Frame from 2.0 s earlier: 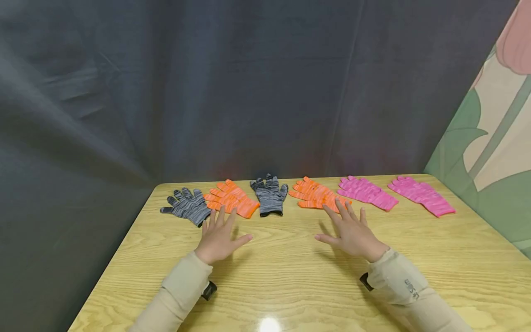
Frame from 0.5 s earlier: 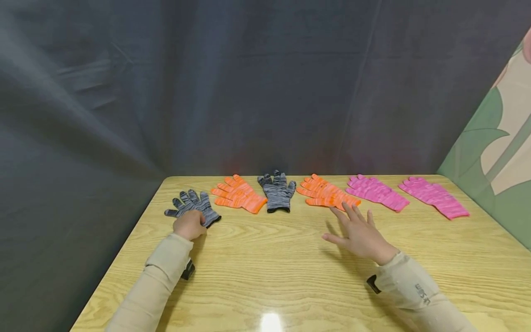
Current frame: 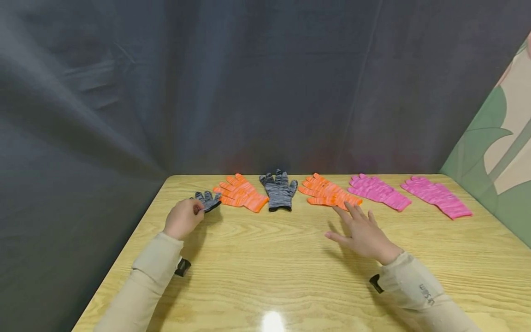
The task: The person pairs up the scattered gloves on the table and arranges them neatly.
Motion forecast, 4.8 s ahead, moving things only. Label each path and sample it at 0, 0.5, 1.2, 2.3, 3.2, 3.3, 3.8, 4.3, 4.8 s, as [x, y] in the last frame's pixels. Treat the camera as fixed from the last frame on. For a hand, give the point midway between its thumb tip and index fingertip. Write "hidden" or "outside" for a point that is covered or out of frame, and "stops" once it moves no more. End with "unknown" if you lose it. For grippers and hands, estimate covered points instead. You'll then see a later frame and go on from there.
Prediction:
gray striped knit glove: [205, 203] [229, 222] [238, 248] [233, 245] stops
left hand: [209, 212] [228, 233] [232, 274] [238, 270] stops
right hand: [337, 220] [337, 221] [334, 222] [310, 207] [290, 201] stops

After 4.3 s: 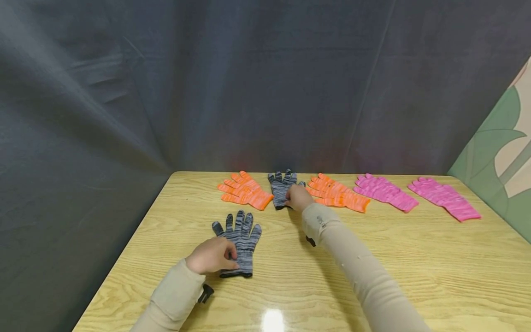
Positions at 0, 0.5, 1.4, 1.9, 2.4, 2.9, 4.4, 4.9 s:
gray striped knit glove: [283, 189] [282, 188] [283, 181] [282, 176] [282, 173] [282, 172] [277, 173] [276, 176]
right hand: [292, 205] [293, 202] [297, 189] [298, 184] [299, 181] [300, 181] [295, 183] [293, 186]

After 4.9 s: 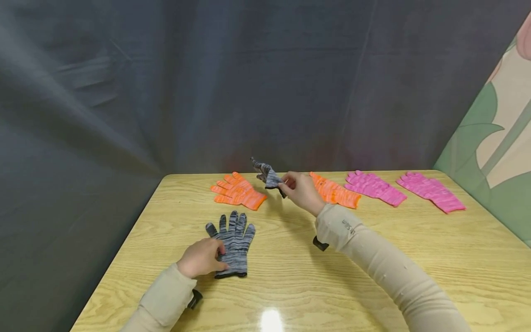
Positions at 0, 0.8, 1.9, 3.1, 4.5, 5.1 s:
gray striped knit glove: [268, 175] [267, 177] [262, 181] [255, 189] [245, 203] [241, 209]
right hand: [285, 185] [284, 186] [280, 190] [274, 198] [262, 212] [257, 217]

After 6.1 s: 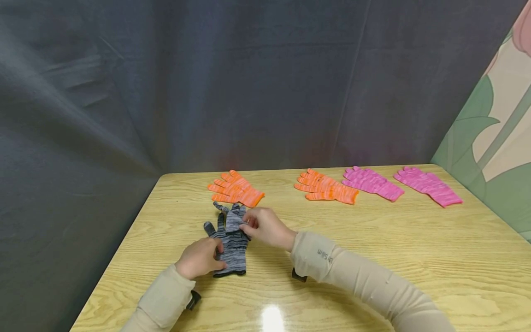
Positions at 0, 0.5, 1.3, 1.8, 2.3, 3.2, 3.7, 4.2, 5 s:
gray striped knit glove: [233, 219] [231, 224] [229, 229] [229, 231] [228, 232] [228, 235] [228, 238] [229, 240] [229, 242]
left hand: [231, 262] [231, 262] [228, 263] [227, 264] [222, 270] [224, 271] [227, 275] [226, 276] [223, 279]
right hand: [247, 227] [243, 233] [240, 241] [240, 244] [239, 246] [236, 253] [237, 256] [237, 260] [240, 272]

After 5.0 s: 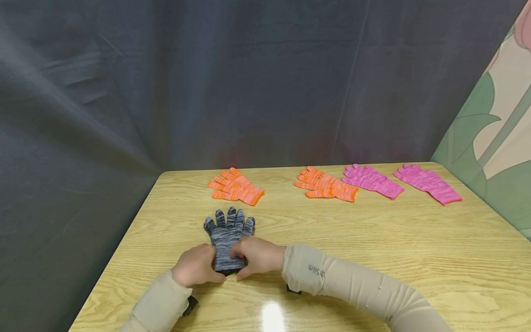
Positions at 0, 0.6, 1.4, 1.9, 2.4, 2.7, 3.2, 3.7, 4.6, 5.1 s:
left hand: [223, 276] [223, 275] [247, 270] [244, 263] [255, 264] [255, 268] [255, 267] [256, 270] stops
right hand: [240, 269] [243, 272] [259, 225] [254, 222] [254, 221] [252, 222] [253, 222] [243, 211] [234, 209] [236, 209]

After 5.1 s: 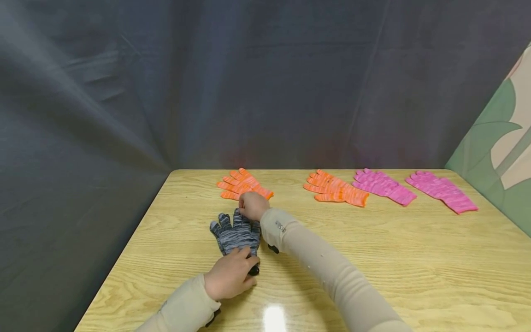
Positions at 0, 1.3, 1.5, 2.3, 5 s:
left hand: [264, 273] [264, 275] [264, 276] [263, 277] [258, 258]

